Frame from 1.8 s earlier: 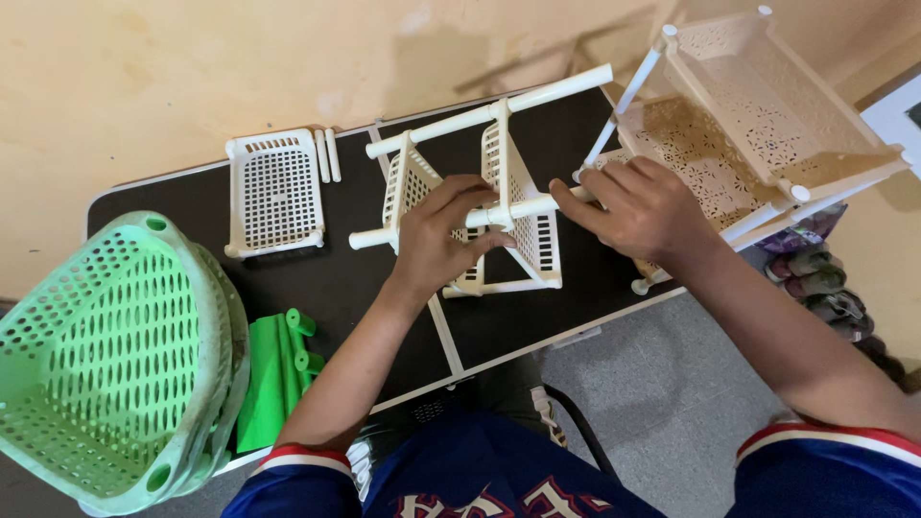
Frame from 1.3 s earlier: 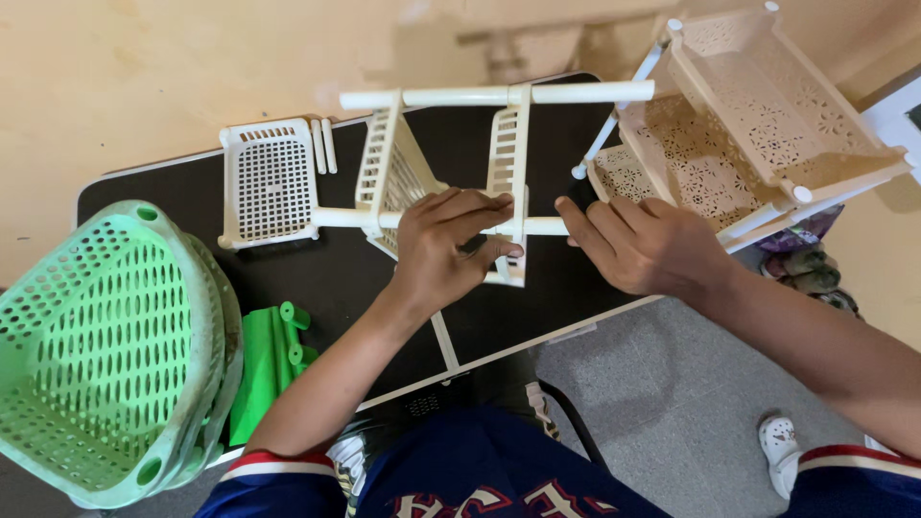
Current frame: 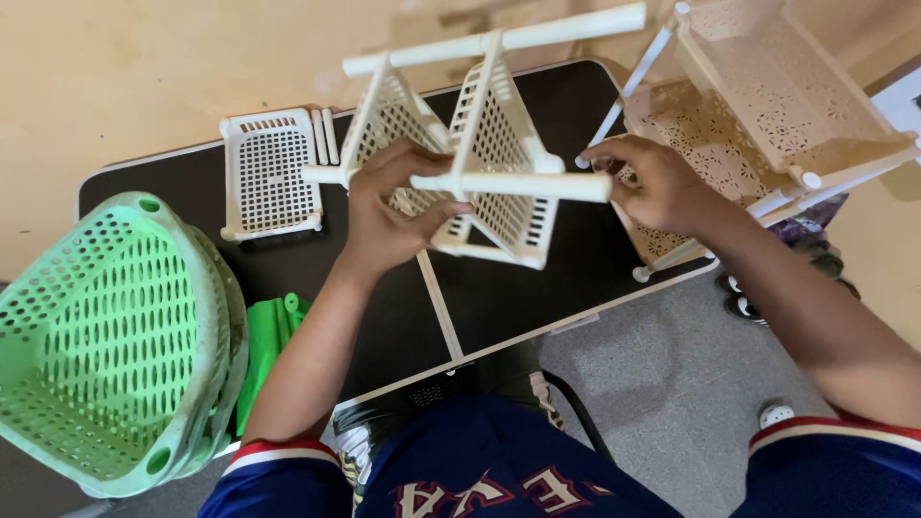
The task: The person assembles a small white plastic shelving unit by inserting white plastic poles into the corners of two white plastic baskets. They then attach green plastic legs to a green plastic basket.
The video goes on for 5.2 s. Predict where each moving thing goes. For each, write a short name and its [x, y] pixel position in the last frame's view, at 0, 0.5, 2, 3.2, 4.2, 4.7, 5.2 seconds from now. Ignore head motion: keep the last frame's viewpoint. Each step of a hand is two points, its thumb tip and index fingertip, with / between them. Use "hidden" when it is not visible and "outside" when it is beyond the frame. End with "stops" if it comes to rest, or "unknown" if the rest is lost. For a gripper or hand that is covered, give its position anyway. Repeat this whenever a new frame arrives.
white two-tier plastic rack: [453, 158] [487, 211] [508, 180] stops
white plastic pole: [535, 186] [403, 74] [454, 66] stops
white plastic pole: [330, 135] [330, 135] [330, 135] [330, 135] [351, 221] [369, 226] [416, 201]
left hand: [470, 208]/[450, 172] [396, 149]/[386, 124] [457, 214]/[437, 173] [335, 213]/[316, 202] [338, 223]/[314, 203] [310, 223]/[311, 216] [321, 216]/[361, 197]
right hand: [590, 181]/[582, 160] [573, 216]/[557, 207] [539, 184]/[540, 171] [331, 180]/[318, 156] [335, 175]/[332, 177] [346, 190]/[344, 207] [404, 204]/[402, 194]

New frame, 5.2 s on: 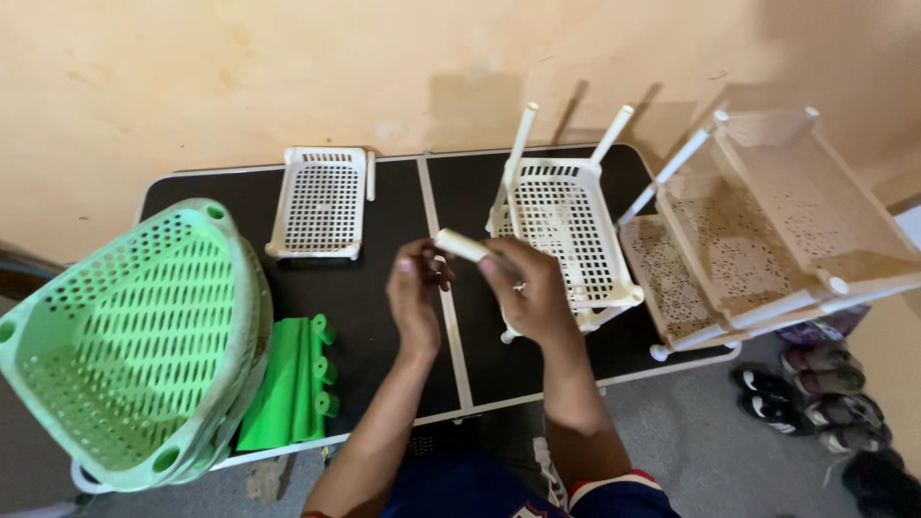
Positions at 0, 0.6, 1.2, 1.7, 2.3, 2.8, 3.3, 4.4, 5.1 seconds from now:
white two-tier plastic rack: [558, 242] [553, 240] [522, 261] [503, 257] [479, 219] [499, 229] [500, 253] [552, 222] [552, 222]
white plastic pole: [521, 135] [519, 126] [604, 154] [602, 154] [606, 136] [634, 169] [609, 151] [553, 105] [561, 104]
white plastic pole: [471, 250] [613, 231] [591, 276] [586, 284] [585, 308] [590, 342] [594, 320] [500, 217] [503, 214]
left hand: [402, 256]/[436, 243] [546, 303]/[538, 276] [561, 301]/[544, 254] [553, 314]/[543, 262] [546, 324]/[542, 274] [544, 350]/[550, 304] [537, 336]/[531, 290] [509, 250]/[494, 223] [481, 244]/[469, 215]
right hand: [481, 257]/[477, 247] [625, 247]/[619, 234] [609, 287]/[600, 261] [608, 298]/[596, 271] [588, 296]/[593, 281] [577, 341]/[600, 366] [634, 261]/[599, 295] [591, 243]/[579, 242] [585, 240]/[587, 230]

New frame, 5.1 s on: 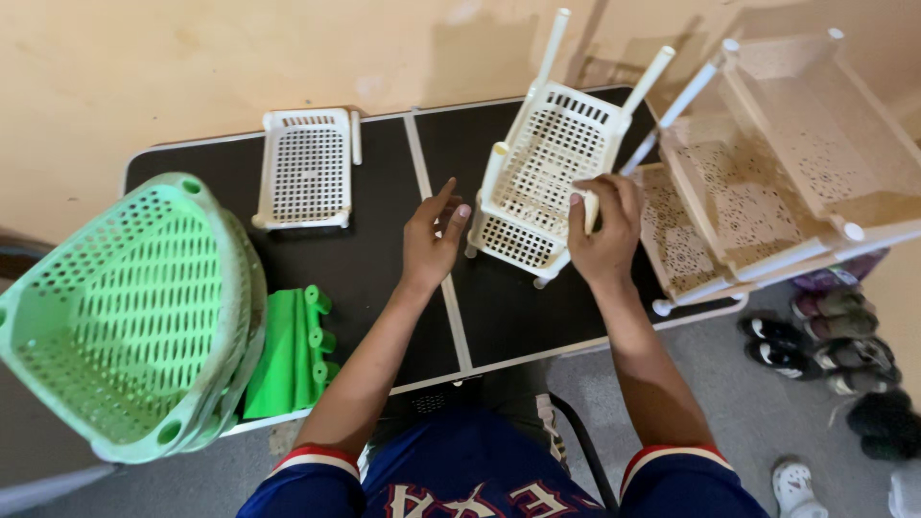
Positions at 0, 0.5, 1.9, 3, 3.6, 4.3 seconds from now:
white two-tier plastic rack: [547, 176] [547, 176] [547, 176] [547, 176] [544, 173] [496, 180]
white plastic pole: [551, 48] [551, 48] [551, 48] [551, 48] [552, 45] [573, 72]
white plastic pole: [492, 173] [492, 173] [492, 173] [492, 173] [493, 167] [441, 67]
white plastic pole: [355, 137] [355, 137] [357, 216] [405, 197] [601, 201] [529, 177]
left hand: [468, 208]/[454, 178] [379, 226]/[363, 201] [382, 251]/[353, 228] [415, 217]/[401, 210] [554, 277]/[531, 247] [498, 218]/[465, 182]
right hand: [576, 198]/[578, 187] [410, 244]/[405, 236] [354, 200]/[354, 191] [423, 232]/[418, 221] [604, 228]/[600, 210] [531, 207]/[528, 180]

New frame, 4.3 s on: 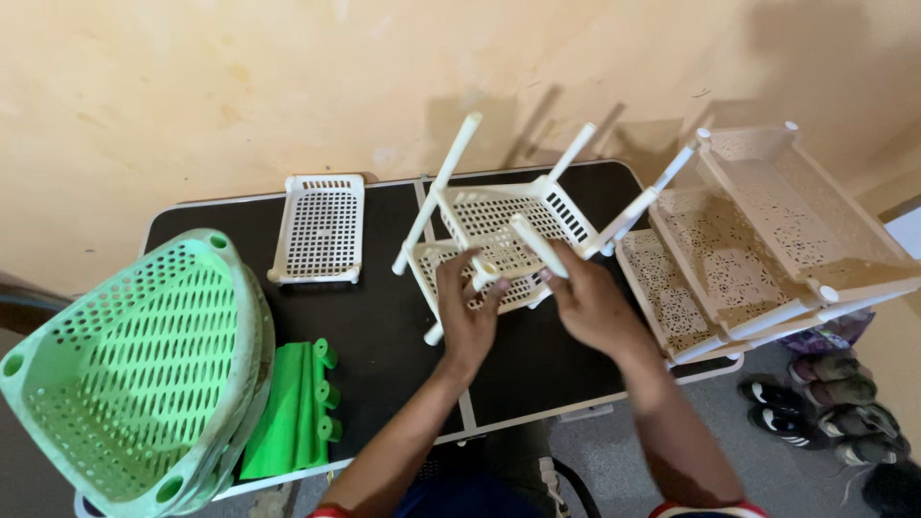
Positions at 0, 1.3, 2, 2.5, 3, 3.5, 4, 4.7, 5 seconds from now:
white two-tier plastic rack: [504, 245] [480, 267] [461, 253] [430, 249] [447, 242] [426, 233] [461, 230] [497, 247] [498, 241]
white plastic pole: [571, 151] hidden [578, 238] [540, 226] [545, 291] [551, 157] [487, 98] [441, 142] [444, 137]
white plastic pole: [458, 148] [556, 167] [576, 171] [572, 187] [623, 216] [495, 117] [446, 203] [486, 277] [480, 275]
white plastic pole: [538, 246] [550, 268] [561, 304] [555, 329] [563, 352] [538, 271] [567, 283] [592, 257] [589, 259]
left hand: [508, 281]/[478, 248] [513, 303]/[499, 270] [510, 325]/[498, 300] [488, 338]/[486, 326] [496, 346]/[505, 335] [474, 296]/[452, 293] [514, 331]/[495, 325] [474, 292]/[459, 261] [469, 288]/[459, 260]
right hand: [539, 272]/[535, 247] [587, 269]/[555, 241] [585, 310]/[576, 285] [556, 337]/[576, 323] [561, 349]/[574, 377] [628, 221]/[556, 276] [515, 274]/[503, 273] [557, 252]/[545, 253] [555, 250]/[543, 252]

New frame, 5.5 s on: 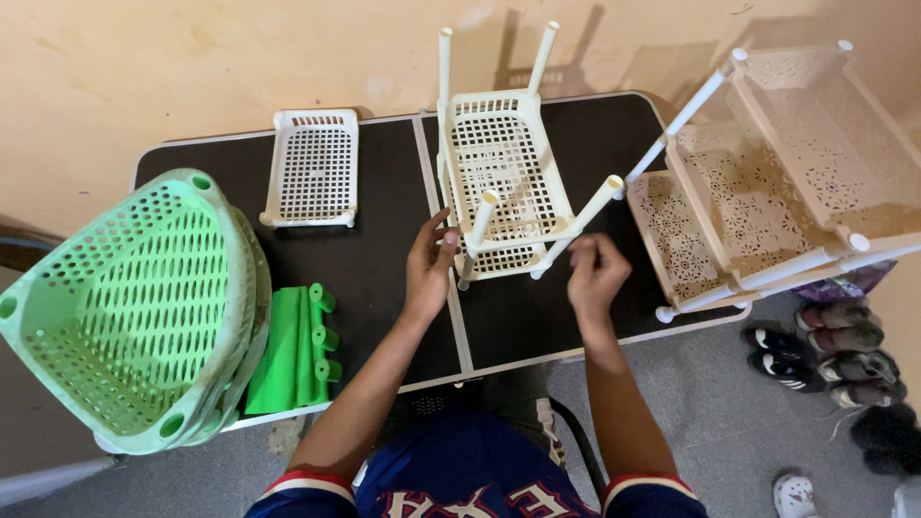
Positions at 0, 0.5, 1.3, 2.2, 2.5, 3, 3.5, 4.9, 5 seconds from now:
white plastic pole: [482, 219] [482, 219] [482, 219] [482, 219] [482, 219] [482, 219] [482, 219] [458, 197] [456, 194]
white plastic basket tray: [312, 168] [312, 168] [284, 175] [287, 169] [253, 141] [185, 108] [458, 34] [489, 105] [486, 106]
left hand: [454, 231]/[448, 210] [378, 246]/[380, 231] [303, 237]/[290, 225] [290, 222]/[256, 202] [250, 228]/[208, 185] [214, 230]/[190, 188] [427, 146]/[414, 124] [459, 198]/[455, 141] [456, 204]/[449, 141]
right hand: [587, 239]/[574, 247] [437, 285]/[436, 296] [331, 242]/[326, 214] [360, 199]/[361, 180] [347, 191]/[345, 161] [279, 215]/[268, 183] [466, 178]/[447, 158] [514, 184]/[493, 160] [513, 183]/[493, 158]

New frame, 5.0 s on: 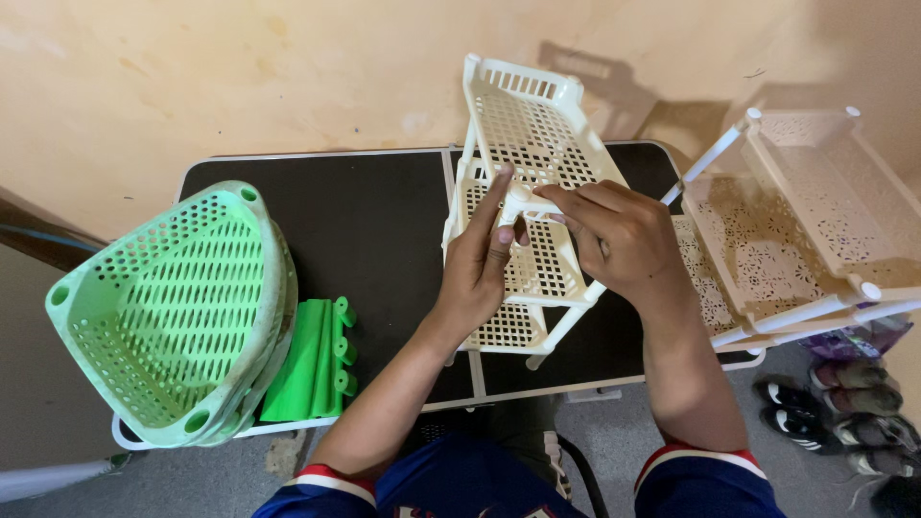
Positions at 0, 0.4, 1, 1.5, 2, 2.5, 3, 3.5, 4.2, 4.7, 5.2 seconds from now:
white plastic pole: [507, 220] [500, 221] [497, 221] [502, 223] [506, 218] [503, 227] [501, 235] [501, 238] [497, 223] [492, 225] [481, 224]
white plastic basket tray: [538, 144] [539, 145] [539, 145] [542, 143] [555, 149] [546, 143] [558, 154] [565, 144] [539, 135] [530, 130] [531, 139]
left hand: [510, 228]/[505, 172] [503, 218]/[508, 186] [500, 218]/[505, 185] [511, 220]/[493, 208] [512, 218]/[511, 192] [523, 236]/[525, 202] [512, 235]/[495, 209] [515, 230]/[507, 230] [507, 224]/[499, 225] [501, 225]/[493, 224] [489, 221]/[484, 221]
right hand: [560, 212]/[543, 189] [552, 215]/[534, 193] [544, 228]/[536, 185] [526, 220]/[525, 176] [522, 196]/[529, 177] [566, 160]/[552, 154] [512, 204]/[524, 173] [514, 210]/[522, 179] [504, 204]/[513, 170] [504, 204]/[510, 171] [492, 206]/[500, 173]

